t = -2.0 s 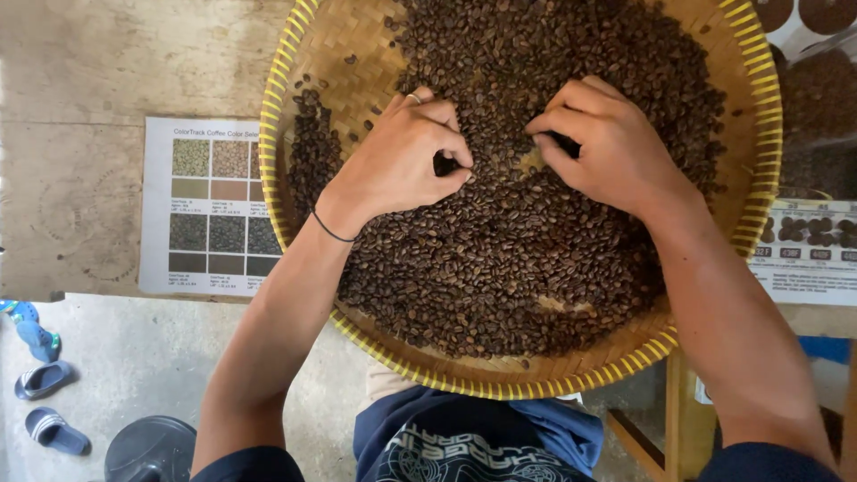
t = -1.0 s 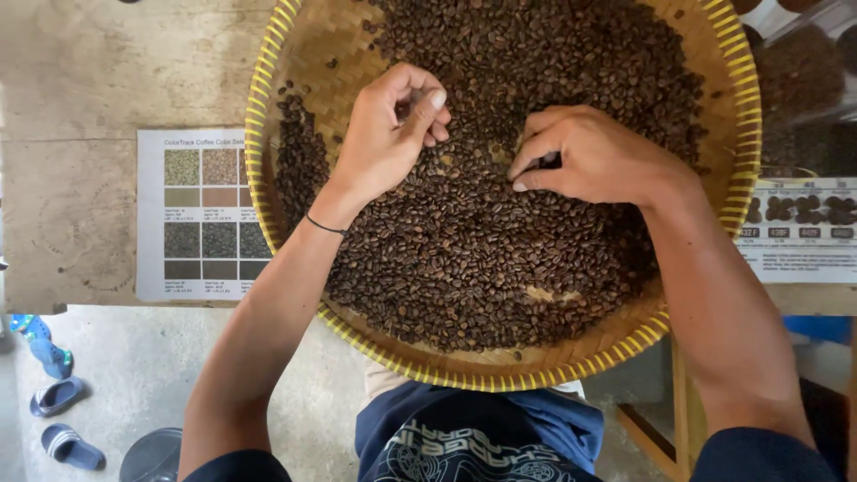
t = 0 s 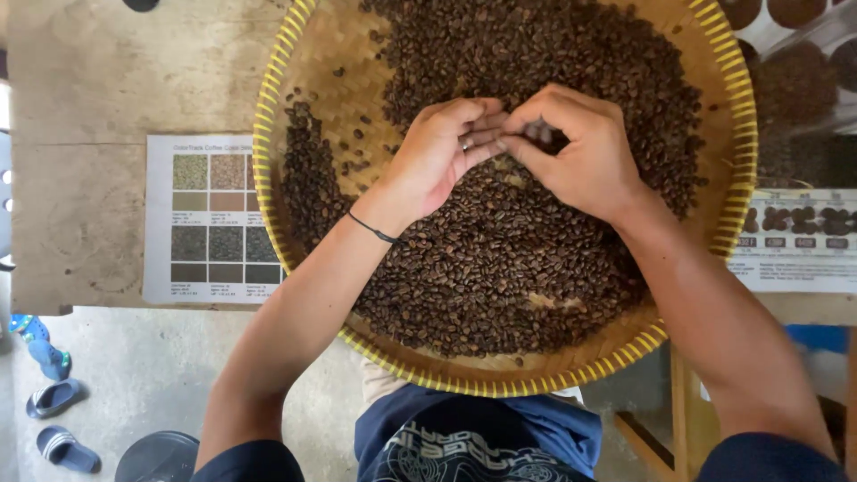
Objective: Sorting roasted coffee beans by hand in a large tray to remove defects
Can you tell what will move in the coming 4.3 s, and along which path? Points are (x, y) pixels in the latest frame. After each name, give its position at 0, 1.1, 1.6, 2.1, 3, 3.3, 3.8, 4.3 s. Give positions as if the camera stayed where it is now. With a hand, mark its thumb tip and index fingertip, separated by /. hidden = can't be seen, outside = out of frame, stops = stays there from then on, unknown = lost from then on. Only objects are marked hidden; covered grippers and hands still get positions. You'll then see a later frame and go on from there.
left hand: (484, 108)/(504, 107) (468, 137)/(471, 149) (445, 121)/(452, 126) (421, 104)/(434, 112) (420, 169)/(424, 166) (423, 163)/(430, 158) (465, 117)/(463, 122) (486, 107)/(501, 109)
right hand: (499, 139)/(508, 127) (511, 173)/(513, 164) (500, 150)/(496, 144) (497, 158)/(480, 155) (537, 127)/(529, 118) (534, 121)/(509, 117) (527, 119)/(501, 122) (517, 123)/(489, 128)

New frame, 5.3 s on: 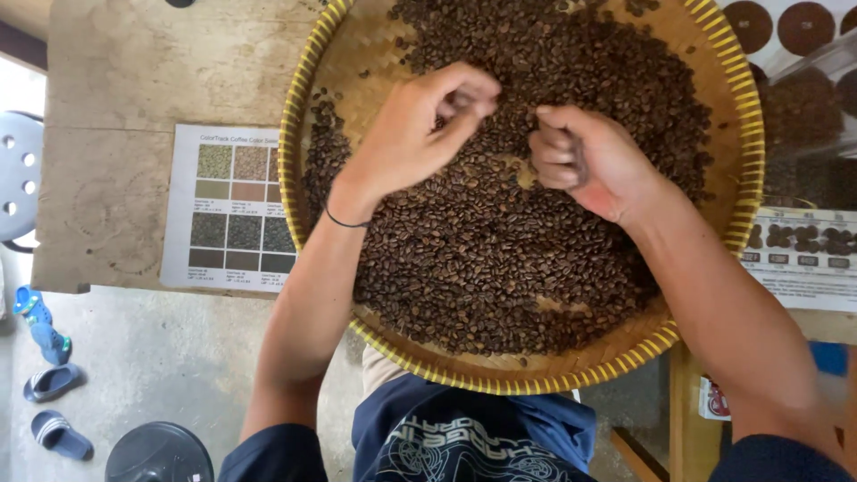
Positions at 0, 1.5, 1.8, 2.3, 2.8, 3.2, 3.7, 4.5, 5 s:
left hand: (473, 112)/(497, 97) (423, 90)/(396, 109) (370, 112)/(385, 135) (355, 161)/(361, 158) (365, 163)/(363, 171) (392, 137)/(395, 148) (449, 48)/(463, 43) (422, 72)/(443, 98) (447, 120)/(449, 118)
right hand: (537, 116)/(572, 142) (418, 179)/(404, 171) (402, 185)/(391, 179) (480, 87)/(487, 127) (491, 102)/(486, 137) (473, 149)/(467, 151) (473, 159)/(471, 154) (474, 159)/(472, 155) (483, 152)/(479, 142)

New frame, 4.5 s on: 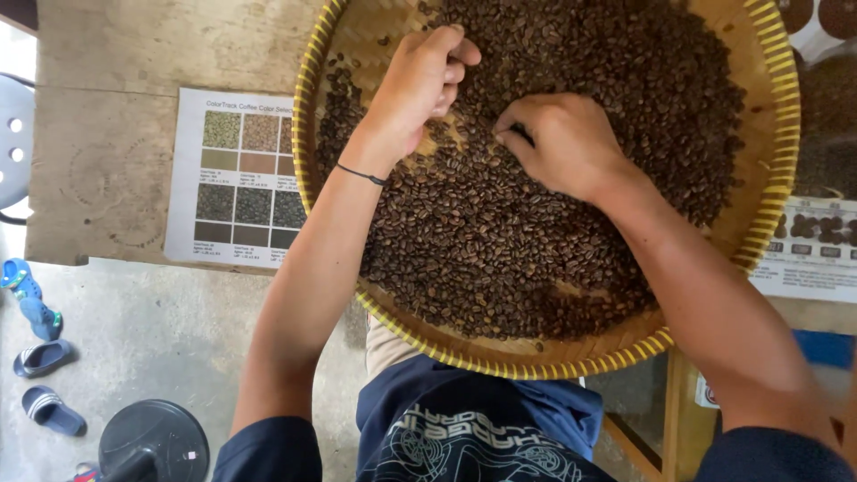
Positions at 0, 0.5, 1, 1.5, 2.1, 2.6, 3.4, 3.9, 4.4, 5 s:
small handful of roasted coffee beans: hidden hidden (575, 87) (573, 90) (572, 97) (575, 88) (554, 113) hidden hidden hidden
left hand: (456, 34)/(476, 63) (477, 89)/(479, 87) (475, 102)/(481, 109) (480, 103)/(494, 96) (496, 93)/(500, 95) (466, 49)/(486, 55) (559, 101)/(589, 27) (530, 116)/(530, 50) (556, 141)/(546, 61) (554, 142)/(544, 58)
right hand: (502, 133)/(499, 128) (512, 125)/(507, 115) (566, 62)/(569, 64) (561, 75)/(574, 76) (563, 80)/(553, 73) (587, 43)/(545, 53) (578, 47)/(520, 63) (528, 103)/(575, 169) (772, 81)/(789, 152) outside

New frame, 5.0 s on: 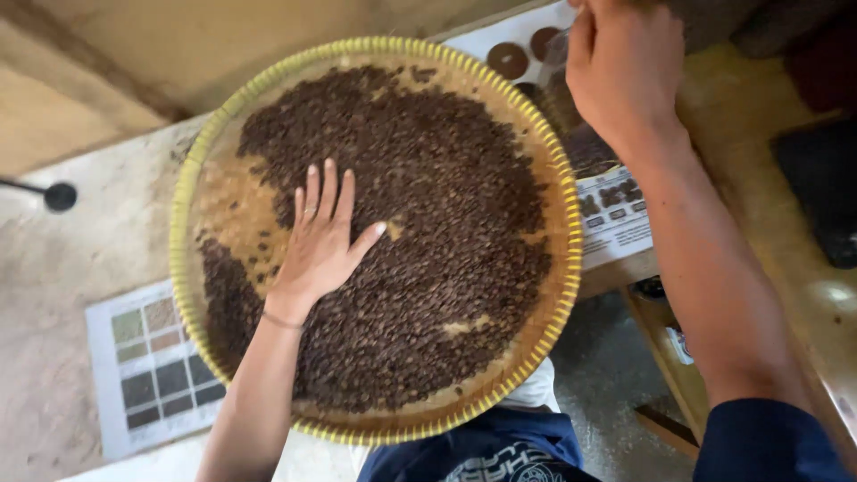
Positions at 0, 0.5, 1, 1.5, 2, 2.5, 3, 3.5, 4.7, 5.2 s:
left hand: (382, 226)/(349, 171) (388, 263)/(359, 207) (285, 267)/(219, 244) (311, 248)/(253, 222) (387, 199)/(330, 168) (401, 217)/(375, 171) (294, 195)/(312, 179) (328, 237)/(319, 210) (324, 227)/(327, 224) (303, 210)/(296, 215)
right hand: (583, 9)/(571, 4) (355, 213)/(350, 147) (360, 240)/(335, 221) (387, 170)/(382, 164) (386, 170)/(382, 163) (384, 173)/(380, 160) (382, 171)/(366, 171) (393, 207)/(384, 202) (338, 222)/(333, 209) (344, 223)/(326, 211)

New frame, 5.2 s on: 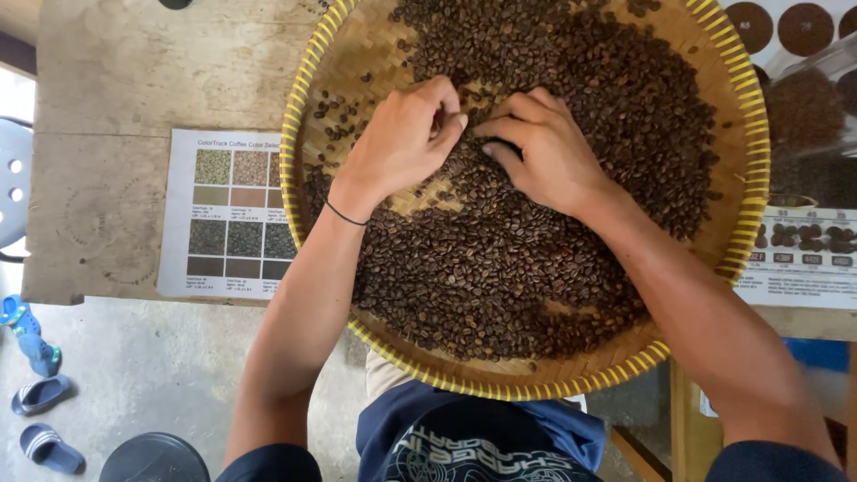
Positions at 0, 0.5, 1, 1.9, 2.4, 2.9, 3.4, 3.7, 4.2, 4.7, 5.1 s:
left hand: (461, 120)/(452, 122) (474, 154)/(476, 149) (476, 160)/(478, 150) (451, 84)/(454, 81) (440, 96)/(462, 105) (450, 150)/(456, 146) (453, 143)/(456, 144) (427, 94)/(422, 103) (423, 85)/(426, 93) (476, 115)/(475, 117) (482, 123)/(494, 113)
right hand: (488, 152)/(476, 130) (495, 146)/(497, 133) (503, 125)/(503, 123) (480, 171)/(470, 158) (485, 176)/(479, 161) (539, 115)/(540, 126) (547, 107)/(528, 134) (507, 176)/(495, 168) (510, 161)/(498, 158) (525, 165)/(519, 158) (549, 146)/(531, 127)

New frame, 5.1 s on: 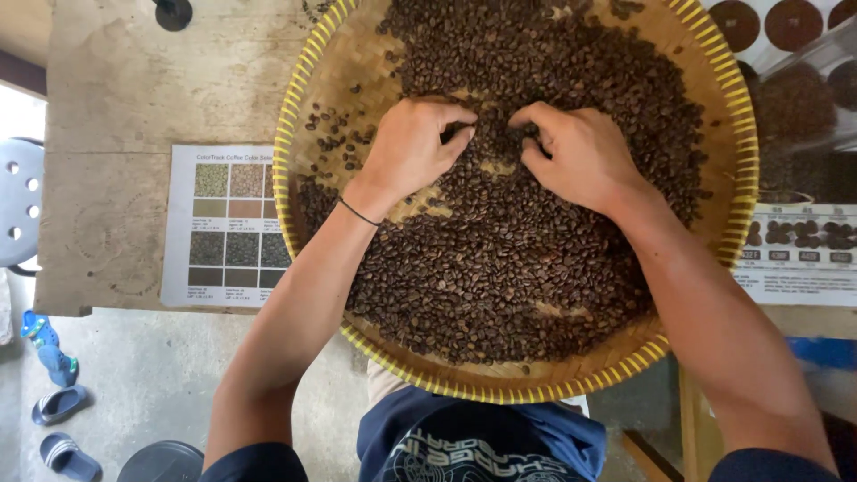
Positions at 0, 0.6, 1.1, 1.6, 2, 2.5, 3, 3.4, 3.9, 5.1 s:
left hand: (469, 130)/(480, 119) (467, 138)/(474, 130) (463, 148)/(466, 139) (465, 137)/(464, 131) (424, 71)/(418, 82) (434, 88)/(450, 108) (484, 182)/(493, 180) (469, 196)/(478, 193) (458, 213)/(476, 203) (458, 140)/(464, 152)
right hand: (535, 150)/(516, 132) (497, 122)/(479, 112) (503, 138)/(490, 122) (505, 137)/(493, 121) (492, 139)/(486, 132) (480, 159)/(468, 151) (494, 156)/(501, 149) (506, 198)/(491, 188) (484, 215)/(478, 206) (500, 212)/(489, 208)

